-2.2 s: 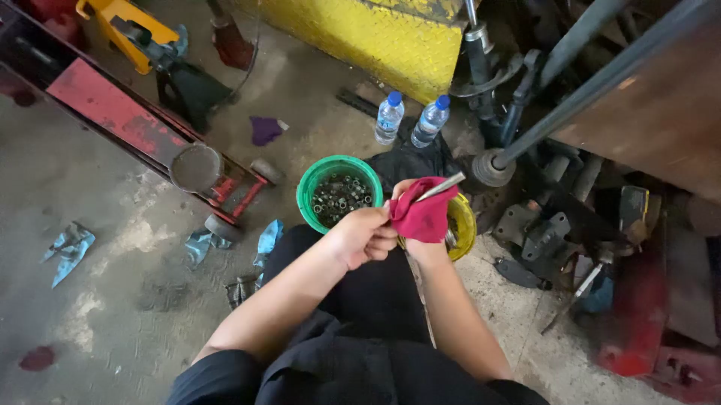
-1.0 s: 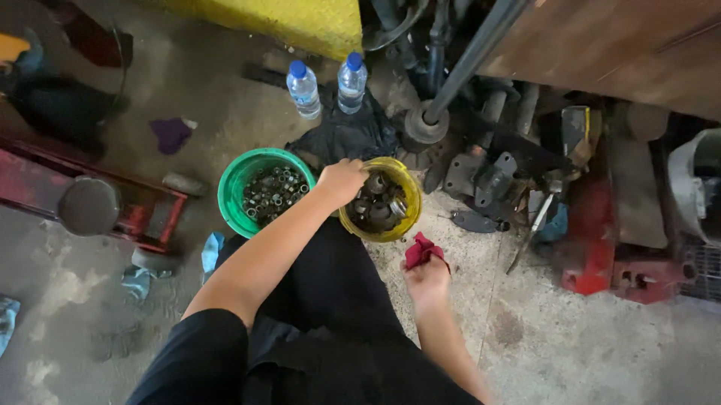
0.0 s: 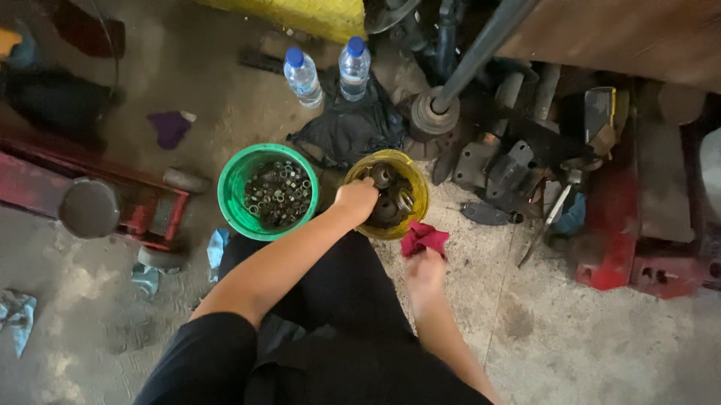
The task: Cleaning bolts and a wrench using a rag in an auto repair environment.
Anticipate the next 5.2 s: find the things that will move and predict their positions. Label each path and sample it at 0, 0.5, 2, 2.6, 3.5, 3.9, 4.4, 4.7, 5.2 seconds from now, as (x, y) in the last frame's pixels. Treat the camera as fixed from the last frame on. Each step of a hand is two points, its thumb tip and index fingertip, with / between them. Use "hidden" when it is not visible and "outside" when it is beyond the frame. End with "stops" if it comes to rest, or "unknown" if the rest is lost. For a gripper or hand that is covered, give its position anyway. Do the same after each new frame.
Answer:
red cloth rag: (424, 240) (414, 226) (420, 231) (426, 230) (368, 190) (317, 96) outside outside outside
wide silver metal ring: hidden (394, 212) (399, 227) (406, 230) (343, 188) (282, 93) outside outside outside
left hand: (365, 202)/(367, 200) (379, 211)/(383, 210) (386, 237)/(395, 223) (394, 238)/(404, 224) (331, 198)/(333, 187) (257, 93)/(259, 76) outside outside outside
right hand: (428, 240)/(422, 231) (399, 225)/(404, 213) (414, 232)/(421, 213) (414, 236)/(417, 224) (365, 191)/(364, 180) (306, 113)/(304, 86) outside outside outside

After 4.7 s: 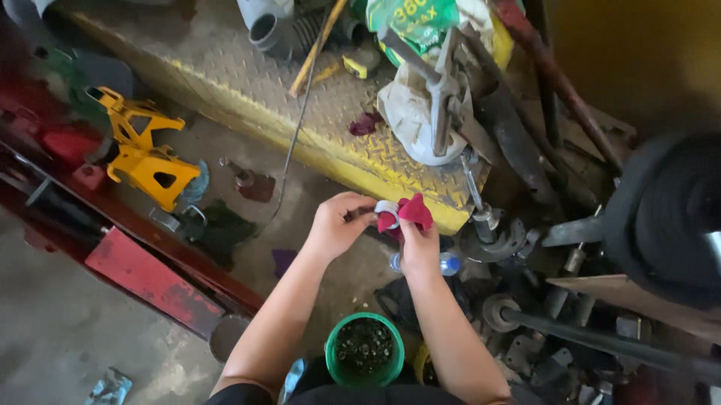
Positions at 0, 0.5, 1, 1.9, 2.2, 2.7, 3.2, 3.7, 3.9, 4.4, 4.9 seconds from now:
red cloth rag: (411, 214) (405, 212) (413, 293) outside outside outside outside outside outside outside outside
wide silver metal ring: (388, 214) (369, 204) (377, 290) outside outside outside outside outside outside outside outside
left hand: (375, 219)/(375, 205) (355, 209)/(360, 200) (360, 300)/(362, 284) outside outside outside outside outside outside outside outside
right hand: (405, 213)/(408, 201) (398, 228)/(408, 202) (431, 302)/(413, 277) outside outside outside outside outside outside outside outside

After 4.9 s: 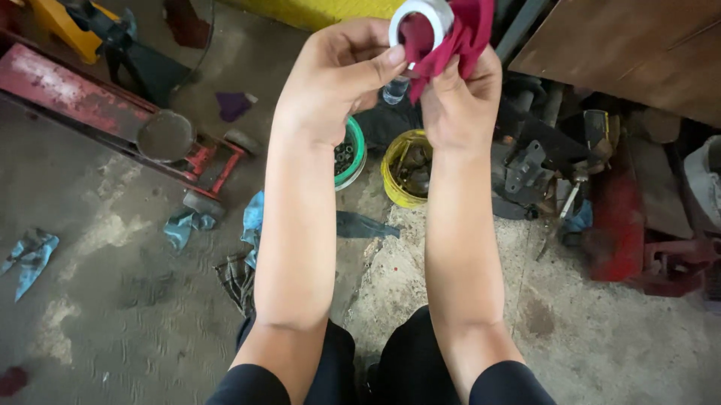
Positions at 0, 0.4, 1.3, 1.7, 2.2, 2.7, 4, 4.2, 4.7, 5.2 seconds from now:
red cloth rag: (460, 39) (474, 41) (447, 173) (433, 169) (453, 167) (459, 172) (447, 166) (447, 168) (459, 161) (458, 148)
wide silver metal ring: (421, 29) (434, 49) (441, 188) hidden hidden hidden hidden hidden hidden hidden
left hand: (398, 61)/(406, 43) (428, 73)/(426, 33) (306, 52)/(299, 30) (409, 119)/(406, 104) (412, 139)/(386, 133) (413, 143)/(411, 144) (431, 164)/(432, 162) (446, 154)/(444, 152) (425, 125)/(420, 125) (442, 129)/(439, 126)
right hand: (448, 62)/(441, 33) (494, 47)/(466, 43) (440, 175)/(453, 174) (431, 168)/(442, 177) (457, 162)/(452, 165) (456, 175)/(458, 171) (443, 176)/(454, 166) (443, 179)/(454, 169) (461, 170)/(461, 160) (454, 149)/(451, 144)

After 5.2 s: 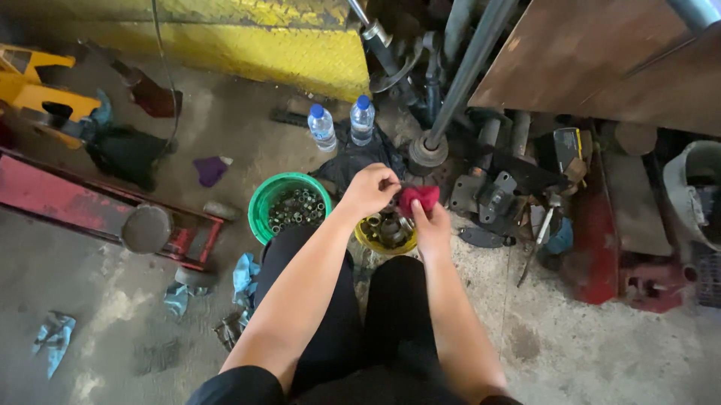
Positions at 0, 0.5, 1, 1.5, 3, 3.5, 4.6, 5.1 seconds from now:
flat gray metal washer: (394, 194) (401, 188) (406, 186) (410, 175) (399, 196) (406, 203) (404, 189) hidden
left hand: (397, 187)/(393, 185) (394, 184)/(389, 182) (394, 182)/(389, 182) (401, 179)/(399, 180) (402, 189)/(399, 188) (401, 197)/(401, 194) (401, 187)/(400, 184) (406, 203)/(402, 193)

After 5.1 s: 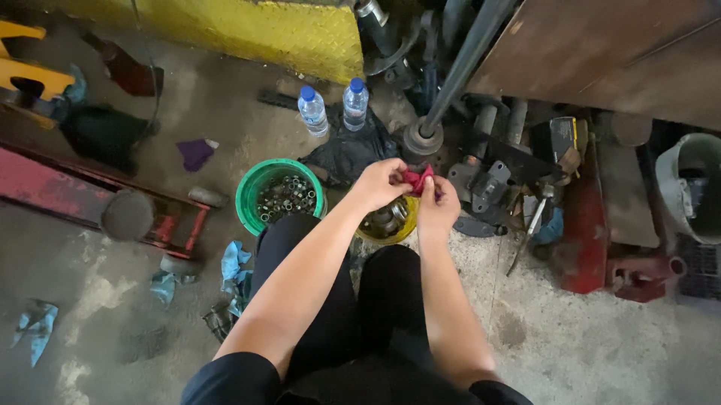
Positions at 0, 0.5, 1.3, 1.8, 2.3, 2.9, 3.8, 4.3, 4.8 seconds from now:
red cloth rag: (417, 179) (416, 183) (380, 210) (424, 215) (427, 202) (427, 184) (410, 219) (497, 183) (491, 23)
left hand: (410, 189)/(407, 177) (410, 190)/(400, 180) (376, 175)/(377, 176) (409, 199)/(407, 194) (415, 194)/(416, 186) (418, 161)/(420, 162) (416, 187)/(417, 186) (409, 154)/(407, 153) (459, 26)/outside
right hand: (429, 178)/(428, 178) (422, 185)/(421, 185) (388, 203)/(389, 205) (453, 217)/(424, 205) (443, 213)/(439, 206) (462, 214)/(454, 203) (424, 229)/(425, 214) (504, 172)/(504, 169) (509, 46)/(492, 25)

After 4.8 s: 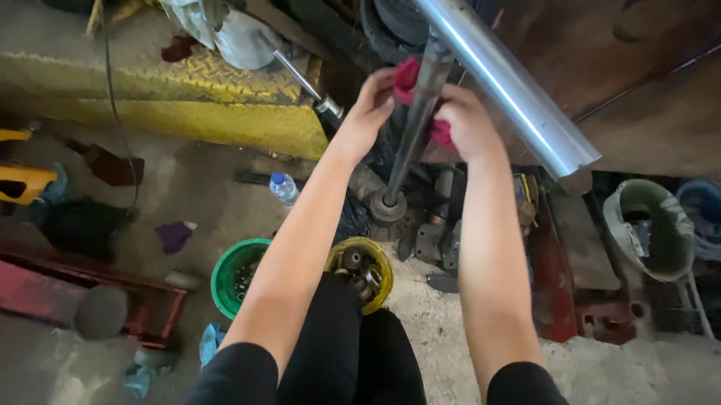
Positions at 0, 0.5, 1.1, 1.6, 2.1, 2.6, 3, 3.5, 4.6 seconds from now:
red cloth rag: (419, 99) (418, 117) (427, 82) (408, 85) (414, 155) (396, 196) (394, 197) (389, 120) (705, 76)
left hand: (394, 103)/(398, 75) (393, 105)/(393, 97) (416, 131)/(428, 114) (367, 253)/(374, 240) (350, 282)/(357, 271) (346, 291)/(351, 279) (352, 284)/(358, 273) (357, 278)/(363, 274) (365, 277)/(371, 274)
right hand: (438, 114)/(421, 100) (444, 126)/(454, 118) (408, 83)/(431, 51) (388, 50)/(409, 49) (394, 136)/(421, 127) (383, 182)/(394, 182) (381, 189)/(389, 191) (381, 71)/(462, 37) (683, 126)/(686, 64)

